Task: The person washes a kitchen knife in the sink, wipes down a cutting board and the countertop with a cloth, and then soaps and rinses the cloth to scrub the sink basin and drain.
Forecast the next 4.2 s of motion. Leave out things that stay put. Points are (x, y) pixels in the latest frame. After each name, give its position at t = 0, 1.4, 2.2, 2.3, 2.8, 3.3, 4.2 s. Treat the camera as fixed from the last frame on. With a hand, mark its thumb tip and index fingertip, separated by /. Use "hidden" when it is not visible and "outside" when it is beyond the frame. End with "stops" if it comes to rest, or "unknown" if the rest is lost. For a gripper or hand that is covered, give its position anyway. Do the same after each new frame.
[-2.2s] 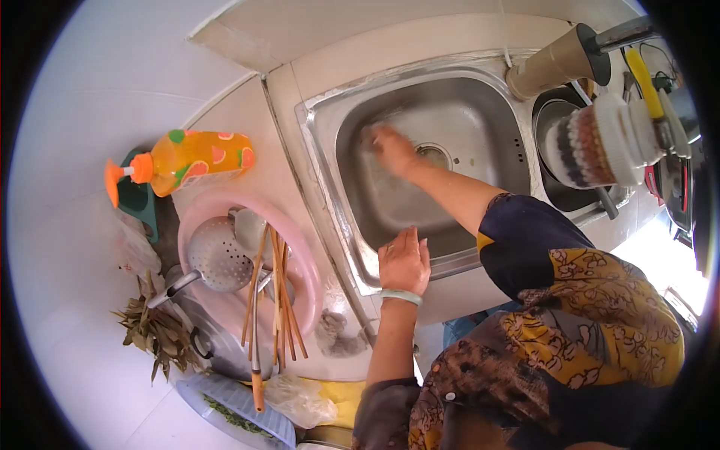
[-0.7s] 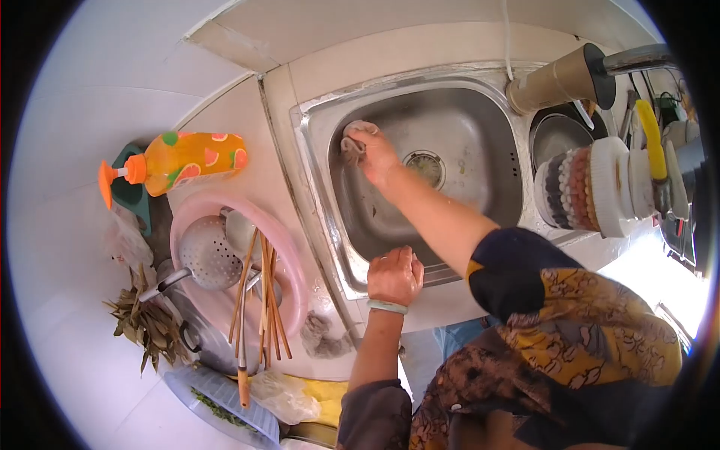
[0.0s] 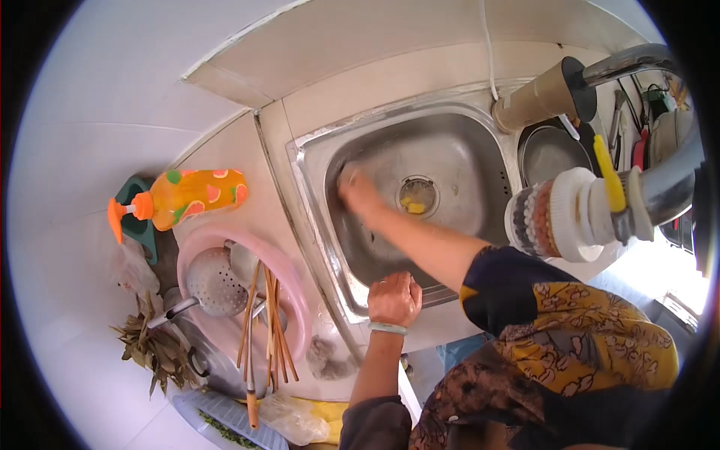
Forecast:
grey-brown dishcloth: (344, 180) (414, 148) hidden hidden hidden (450, 169) (389, 262)
right hand: (345, 189)/(345, 183) (429, 151)/(423, 145) (495, 244)/(488, 242) (498, 222)/(492, 219) (477, 190)/(474, 186) (468, 181)/(461, 166) (392, 264)/(393, 260)

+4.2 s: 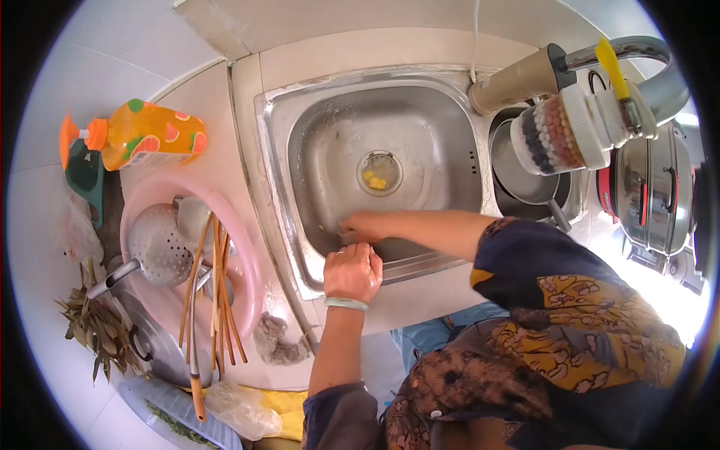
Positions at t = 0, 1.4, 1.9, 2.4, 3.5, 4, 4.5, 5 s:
grey-brown dishcloth: (348, 236) (339, 205) (401, 218) stops
round metal drain strainer: (379, 172) (379, 172) (410, 127) (400, 142) stops
right hand: (350, 240)/(350, 236) (354, 213)/(343, 202) (419, 130)/(420, 124) (378, 183)/(372, 172) (364, 183)/(360, 177) (342, 212)/(331, 202) (386, 177)/(374, 168) (381, 190)/(377, 183)

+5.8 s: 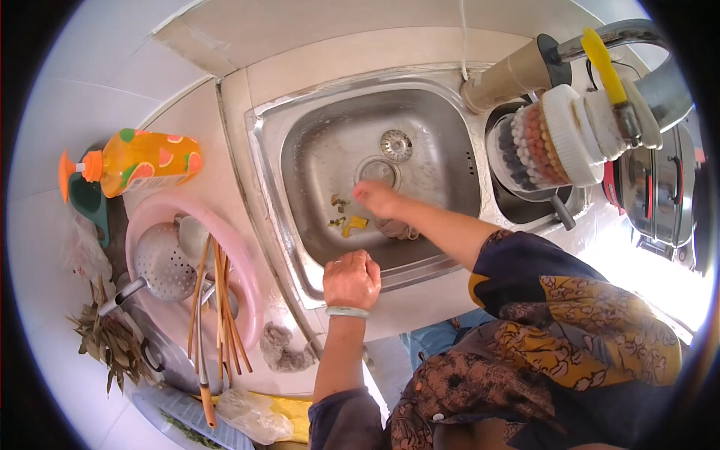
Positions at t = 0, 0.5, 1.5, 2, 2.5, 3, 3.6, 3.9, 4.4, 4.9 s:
round metal drain strainer: (395, 145) (395, 145) (388, 148) (378, 177) stops
right hand: (360, 197)/(355, 194) (342, 234)/(321, 227) (398, 150)/(402, 146) (404, 186)/(402, 173) (379, 178)/(379, 175) (384, 176)/(383, 171) (378, 179)/(378, 173) stops

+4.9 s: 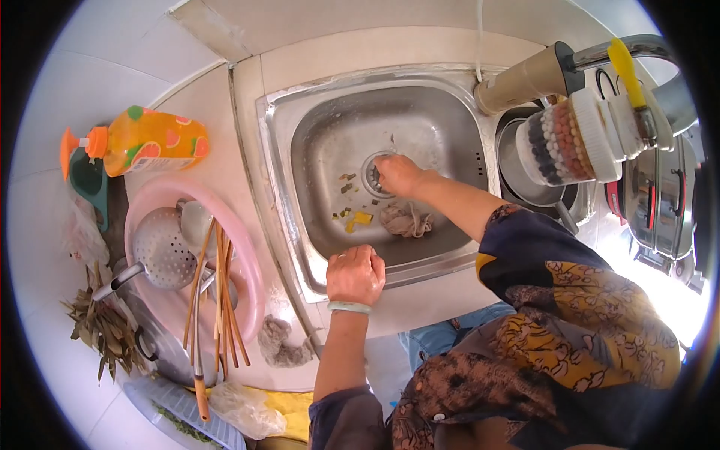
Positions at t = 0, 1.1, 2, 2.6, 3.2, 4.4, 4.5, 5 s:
round metal drain strainer: (382, 174) (414, 156) (422, 140) stops
right hand: (388, 176)/(383, 170) (418, 158)/(418, 154) (396, 141)/(390, 135) (380, 184)/(375, 182) (394, 192)/(387, 182) (386, 185)/(379, 178) (382, 185)/(377, 180) (351, 213)/(346, 211)

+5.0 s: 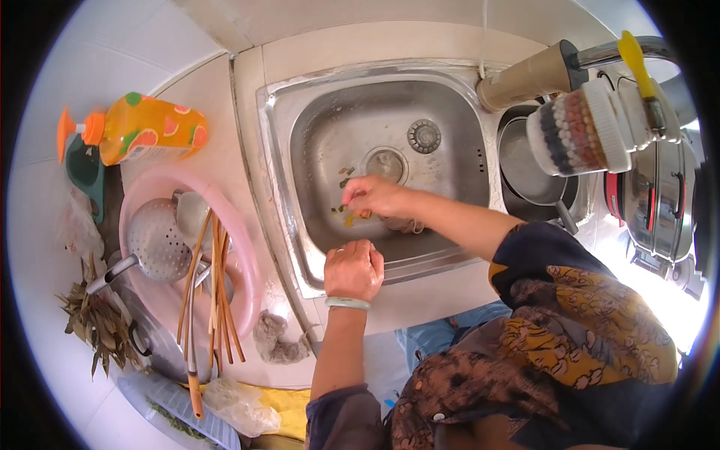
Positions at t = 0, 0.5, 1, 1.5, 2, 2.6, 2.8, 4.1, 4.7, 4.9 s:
right hand: (350, 207)/(345, 205) (383, 184)/(379, 178) (394, 172)/(386, 166) (388, 173)/(384, 167) (361, 195)/(355, 194) (396, 169)/(385, 160) (390, 180)/(383, 172) (375, 199)/(359, 189) (389, 184)/(381, 171) (391, 190)/(385, 184)

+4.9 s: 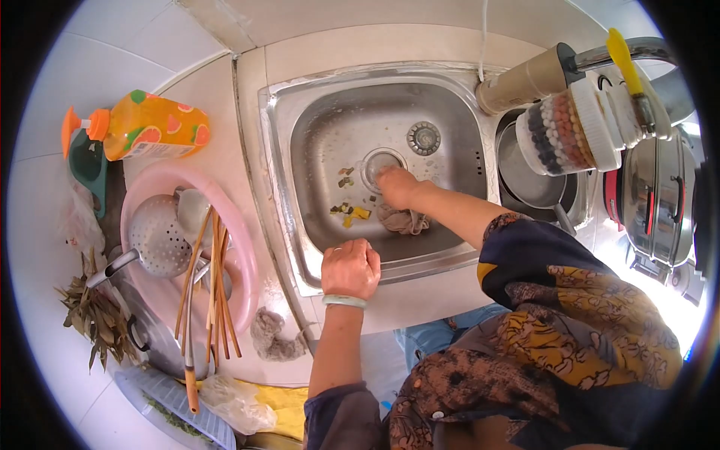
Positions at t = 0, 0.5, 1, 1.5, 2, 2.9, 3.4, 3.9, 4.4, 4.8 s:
right hand: (390, 192)/(385, 185) (356, 210)/(345, 202) (425, 141)/(427, 128) (424, 132)/(427, 128) (422, 138)/(424, 136) (427, 147)/(422, 139) (428, 148)/(423, 140) (426, 147)/(421, 138) stops

